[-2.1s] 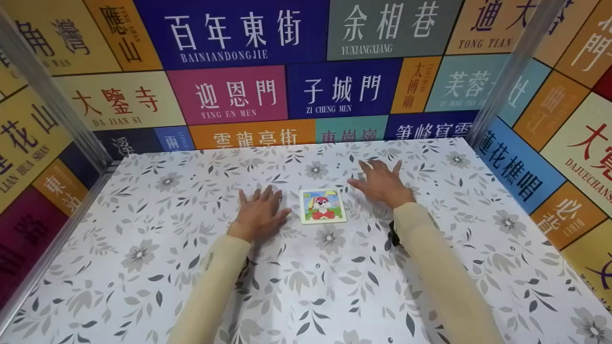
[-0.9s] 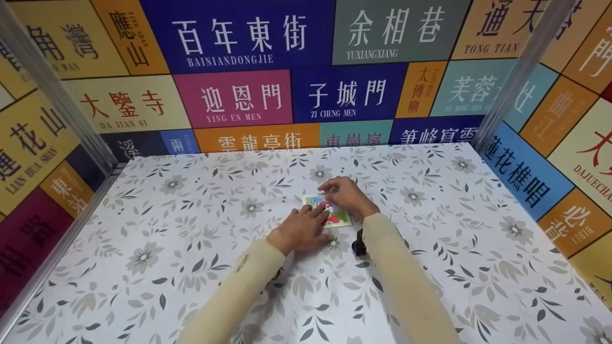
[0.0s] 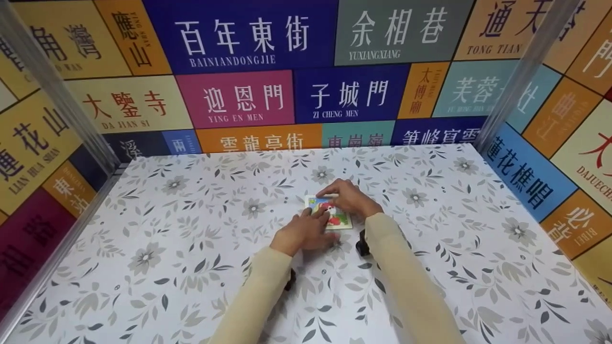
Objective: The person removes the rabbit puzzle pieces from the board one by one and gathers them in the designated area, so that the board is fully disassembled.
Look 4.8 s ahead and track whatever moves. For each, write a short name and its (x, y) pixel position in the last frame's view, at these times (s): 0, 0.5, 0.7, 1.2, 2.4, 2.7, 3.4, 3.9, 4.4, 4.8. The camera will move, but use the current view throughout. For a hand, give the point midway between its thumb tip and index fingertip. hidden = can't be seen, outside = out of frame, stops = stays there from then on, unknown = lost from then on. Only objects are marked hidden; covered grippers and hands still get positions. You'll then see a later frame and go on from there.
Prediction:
green and blue corner puzzle piece: (315, 203) (315, 203) (315, 203) (315, 203) (313, 203) (313, 200) (343, 186) (361, 192) stops
right hand: (332, 195) (330, 195) (329, 195) (328, 195) (323, 194) (323, 190) (353, 177) (369, 184) (368, 189) (367, 182)

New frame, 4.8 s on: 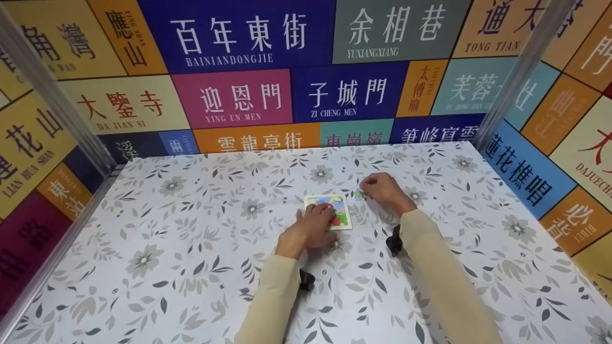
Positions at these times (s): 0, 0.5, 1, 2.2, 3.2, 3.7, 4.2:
blue and red puzzle piece with rabbit head: (326, 203) (326, 203) (326, 203) (325, 203) (323, 200) (325, 193) (348, 191)
right hand: (366, 181) (344, 179) (331, 188) (332, 195) (329, 192) (333, 185) (358, 180)

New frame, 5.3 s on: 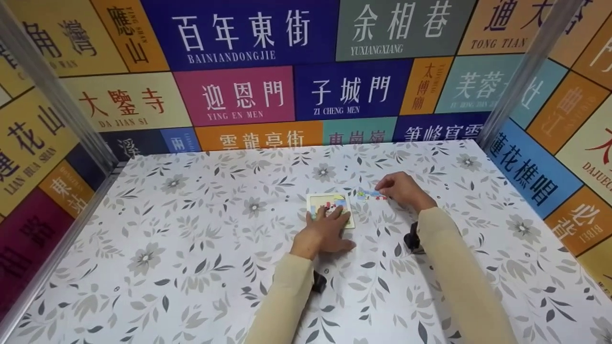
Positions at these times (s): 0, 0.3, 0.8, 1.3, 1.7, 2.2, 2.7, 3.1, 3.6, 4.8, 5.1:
blue and yellow corner puzzle piece: (340, 202) (340, 202) (340, 202) (341, 202) (341, 201) (341, 201) (342, 193) (371, 187) (398, 193) hidden hidden
right hand: (385, 186) (379, 183) (353, 185) (344, 196) (344, 198) (346, 197) (351, 182) (377, 175) (405, 182) (370, 172) (348, 179)

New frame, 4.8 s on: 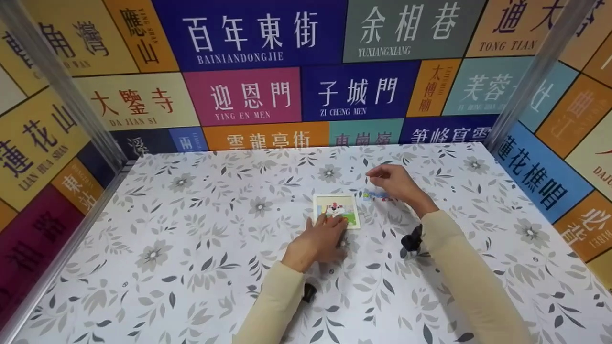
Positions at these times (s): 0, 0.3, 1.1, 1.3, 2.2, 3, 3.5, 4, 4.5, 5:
puzzle piece with yellow stripe: (323, 210) (323, 210) (323, 210) (323, 210) (323, 208) (321, 203) (348, 187) (371, 201) (371, 206) (371, 207)
right hand: (376, 173) (353, 180) (335, 197) (335, 198) (334, 200) (331, 191) (359, 178) (380, 193) (380, 199) (381, 203)

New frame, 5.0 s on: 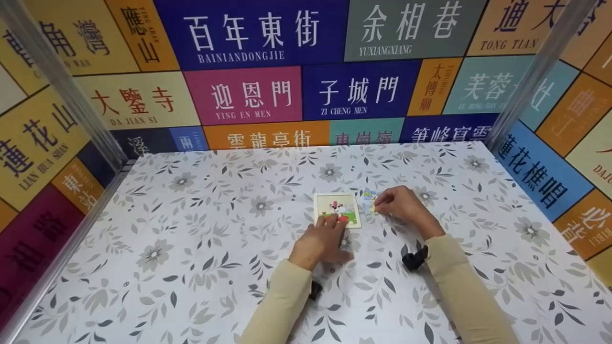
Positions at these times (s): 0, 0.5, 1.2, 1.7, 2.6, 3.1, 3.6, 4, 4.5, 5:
white and red rabbit face puzzle piece: (337, 207) (337, 207) (337, 207) (337, 207) (337, 208) (337, 208) (337, 208) (336, 208) (338, 204) (374, 195)
left hand: (354, 232) (354, 231) (362, 229) stops
right hand: (382, 202) (376, 199) (360, 189) (344, 196) (344, 197) (344, 197) (343, 196) (343, 195) (343, 194) (378, 185)

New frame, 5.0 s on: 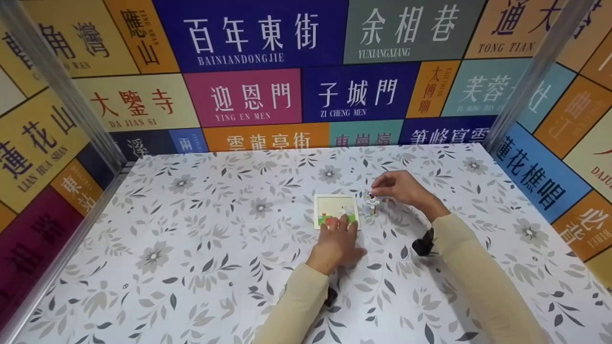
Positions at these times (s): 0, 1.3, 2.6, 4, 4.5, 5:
white and red rabbit face puzzle piece: (373, 197) (386, 207) hidden hidden hidden (386, 206)
light blue and green edge puzzle piece: (347, 210) (347, 210) (348, 210) (349, 204) (373, 201) (403, 205)
right hand: (377, 187) (392, 203) (359, 204) (359, 196) (382, 193) (413, 199)

